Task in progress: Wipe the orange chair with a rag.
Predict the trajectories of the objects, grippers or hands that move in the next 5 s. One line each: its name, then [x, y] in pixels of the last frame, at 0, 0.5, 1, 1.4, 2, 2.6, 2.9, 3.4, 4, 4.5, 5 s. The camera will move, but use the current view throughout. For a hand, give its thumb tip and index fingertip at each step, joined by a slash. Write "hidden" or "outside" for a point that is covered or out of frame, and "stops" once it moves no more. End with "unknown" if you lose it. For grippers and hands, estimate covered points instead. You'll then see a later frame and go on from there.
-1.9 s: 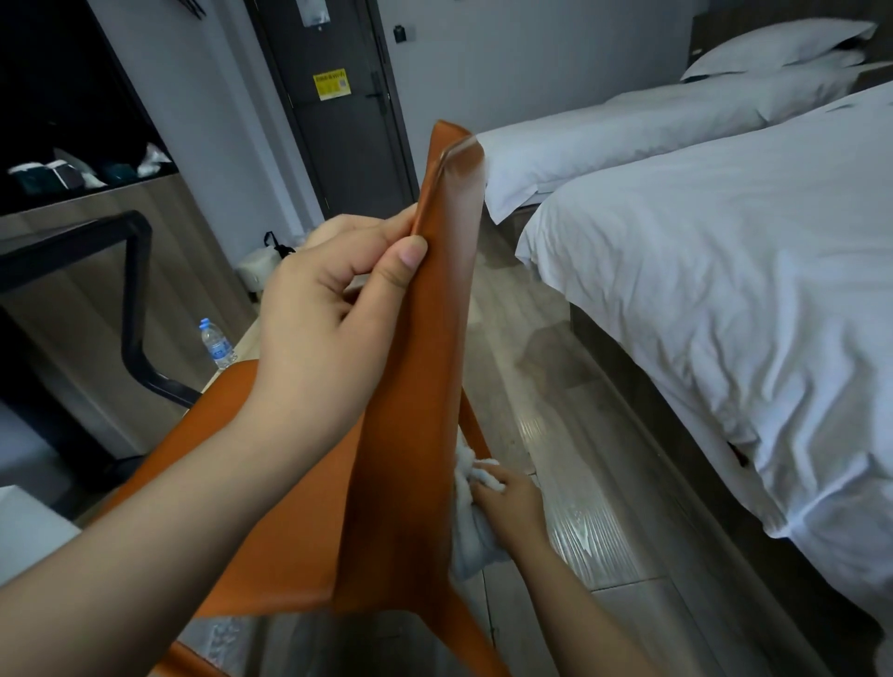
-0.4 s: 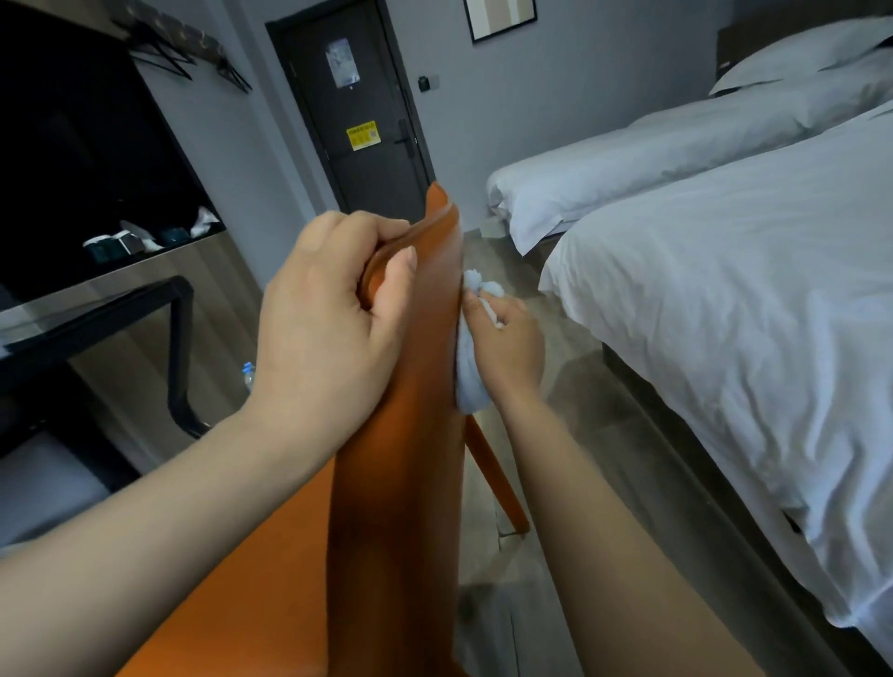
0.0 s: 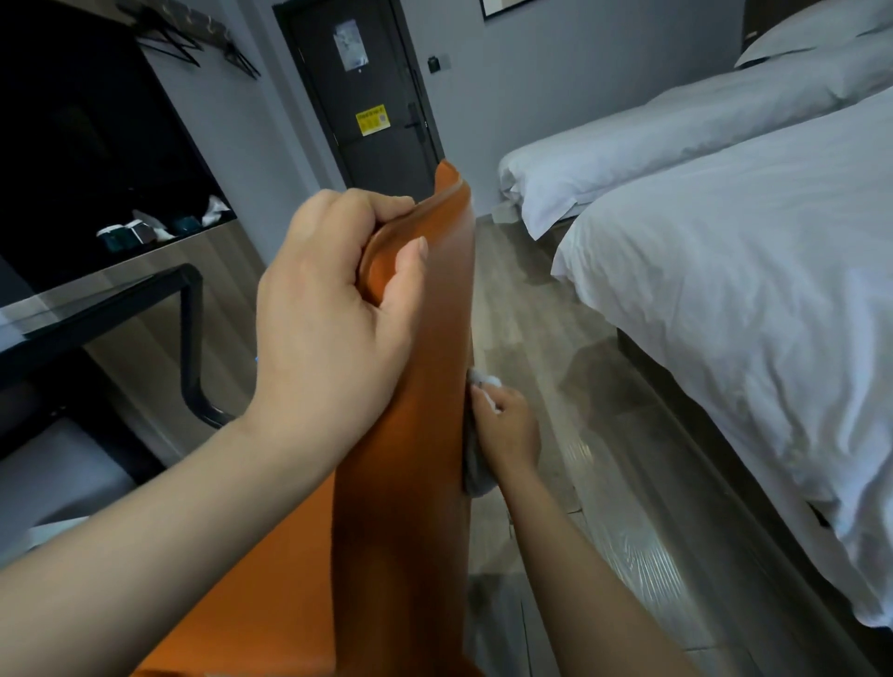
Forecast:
light blue striped rag: [476, 440] [479, 519] [510, 525] [556, 443] hidden hidden hidden outside outside outside outside
right hand: [477, 384]/[473, 416] [476, 456]/[469, 488] [534, 468]/[521, 493] [579, 377]/[571, 396] unknown

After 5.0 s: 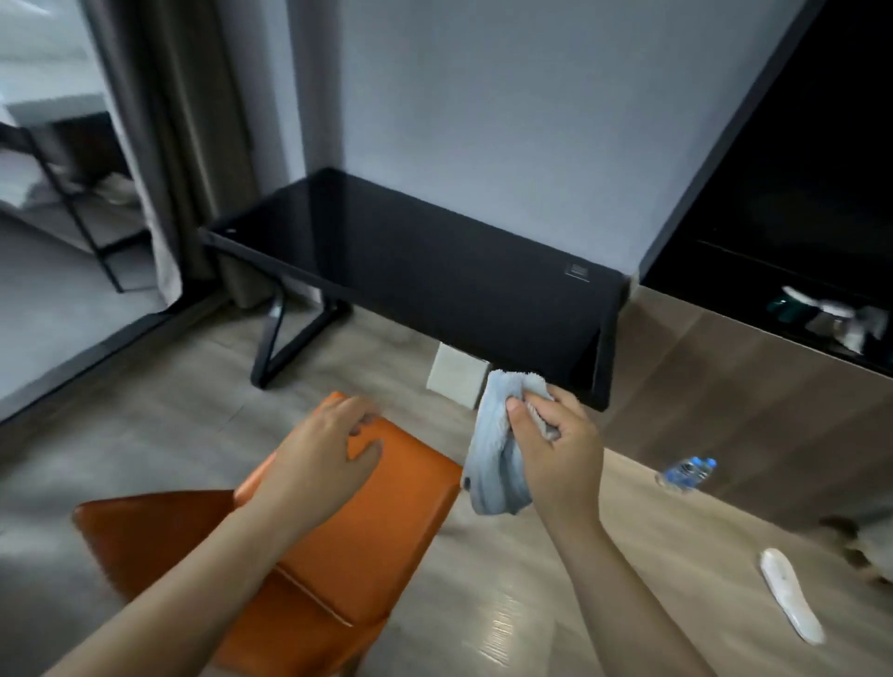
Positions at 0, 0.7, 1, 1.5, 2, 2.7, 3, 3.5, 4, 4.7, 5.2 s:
light blue striped rag: [498, 444] outside outside outside outside outside outside outside outside [349, 674] [362, 664]
left hand: [379, 436]/[385, 411] outside outside outside outside outside outside outside outside [374, 655]/[335, 676] [384, 647]/[342, 664]
right hand: [514, 399]/[507, 396] outside/[205, 659] outside outside outside outside outside/[368, 656] [363, 647]/[355, 645] [374, 641]/[363, 637] [382, 614]/[372, 597] [383, 611]/[371, 596]

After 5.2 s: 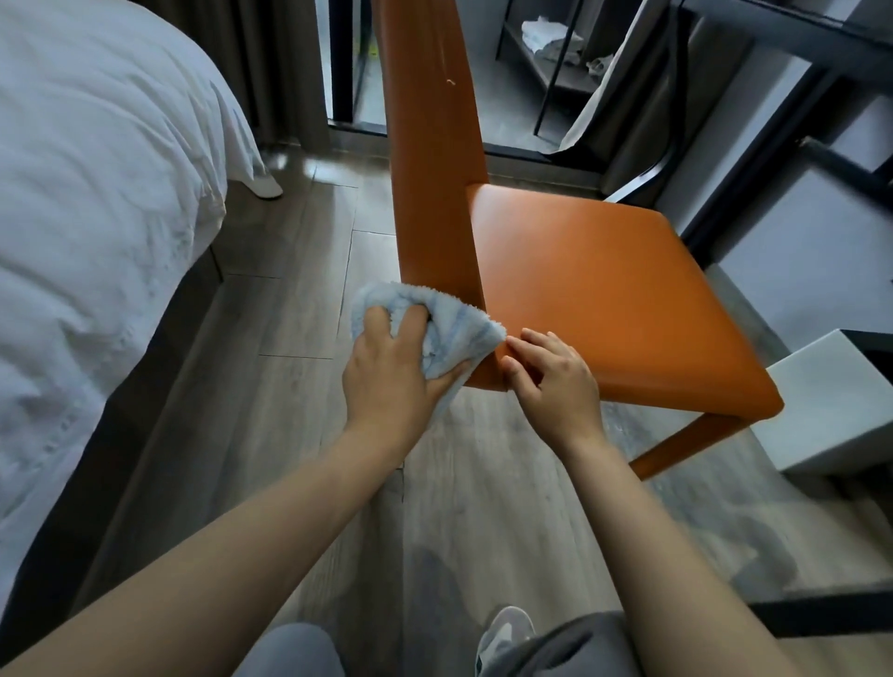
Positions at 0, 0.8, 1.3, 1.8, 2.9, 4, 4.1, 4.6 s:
light blue striped rag: [435, 332] [345, 300] [324, 39] [369, 64] [388, 339] outside outside [383, 185]
left hand: [474, 352]/[421, 301] [368, 290]/[318, 255] [336, 12]/outside [382, 28]/[347, 16] [387, 310]/[386, 323] outside outside [385, 142]/[386, 146]
right hand: [507, 355]/[511, 333] [479, 221]/[481, 192] [463, 183]/[459, 153] [468, 184]/[461, 151] [470, 188]/[460, 158] [447, 30]/outside [445, 26]/outside [443, 33]/outside

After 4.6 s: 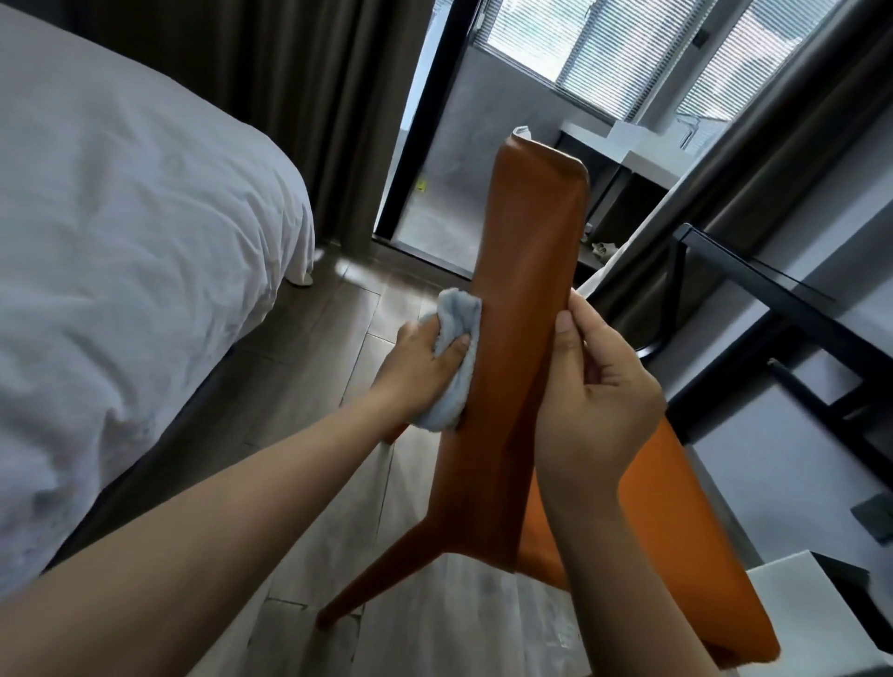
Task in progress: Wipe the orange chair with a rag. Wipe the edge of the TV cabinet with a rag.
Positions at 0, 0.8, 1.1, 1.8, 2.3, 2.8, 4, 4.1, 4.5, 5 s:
light blue striped rag: [452, 356] [413, 427] [450, 304] [483, 224] [452, 345] [424, 451] [672, 605] [739, 584] outside hidden
left hand: [467, 328]/[461, 323] [423, 398]/[413, 397] [458, 278]/[450, 282] [495, 197]/[475, 200] [463, 316]/[454, 312] [438, 417]/[433, 419] [714, 547]/[686, 495] [753, 501]/[722, 471] outside unknown
right hand: [574, 316]/[585, 282] [573, 320]/[584, 289] [574, 318]/[588, 286] [577, 210]/[600, 161] [574, 214]/[605, 168] [574, 215]/[606, 171] [706, 627]/[725, 525] [786, 599]/[782, 513] outside unknown

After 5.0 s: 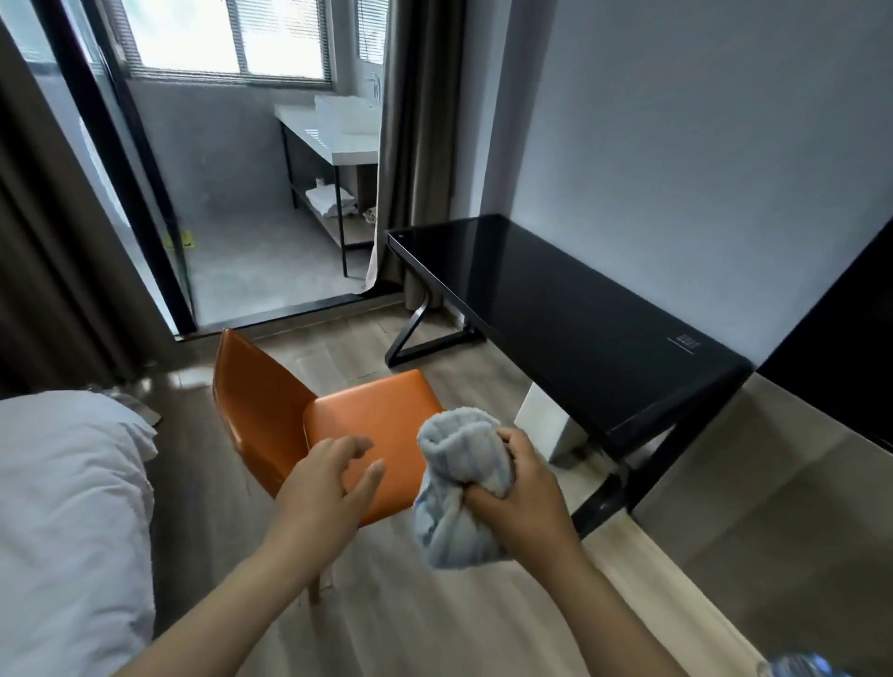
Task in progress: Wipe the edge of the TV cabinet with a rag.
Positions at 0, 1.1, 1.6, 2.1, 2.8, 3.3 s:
light blue striped rag: [458, 486] outside outside [874, 377] [828, 382] [831, 381]
left hand: [382, 456]/[374, 437] outside/[878, 449] [845, 366]/[841, 355] [811, 357]/[807, 352] [780, 360]/[770, 356] [780, 361]/[771, 359]
right hand: [466, 489]/[479, 441] outside outside [887, 382]/[880, 362] [841, 380]/[859, 376] [832, 390]/[845, 382]

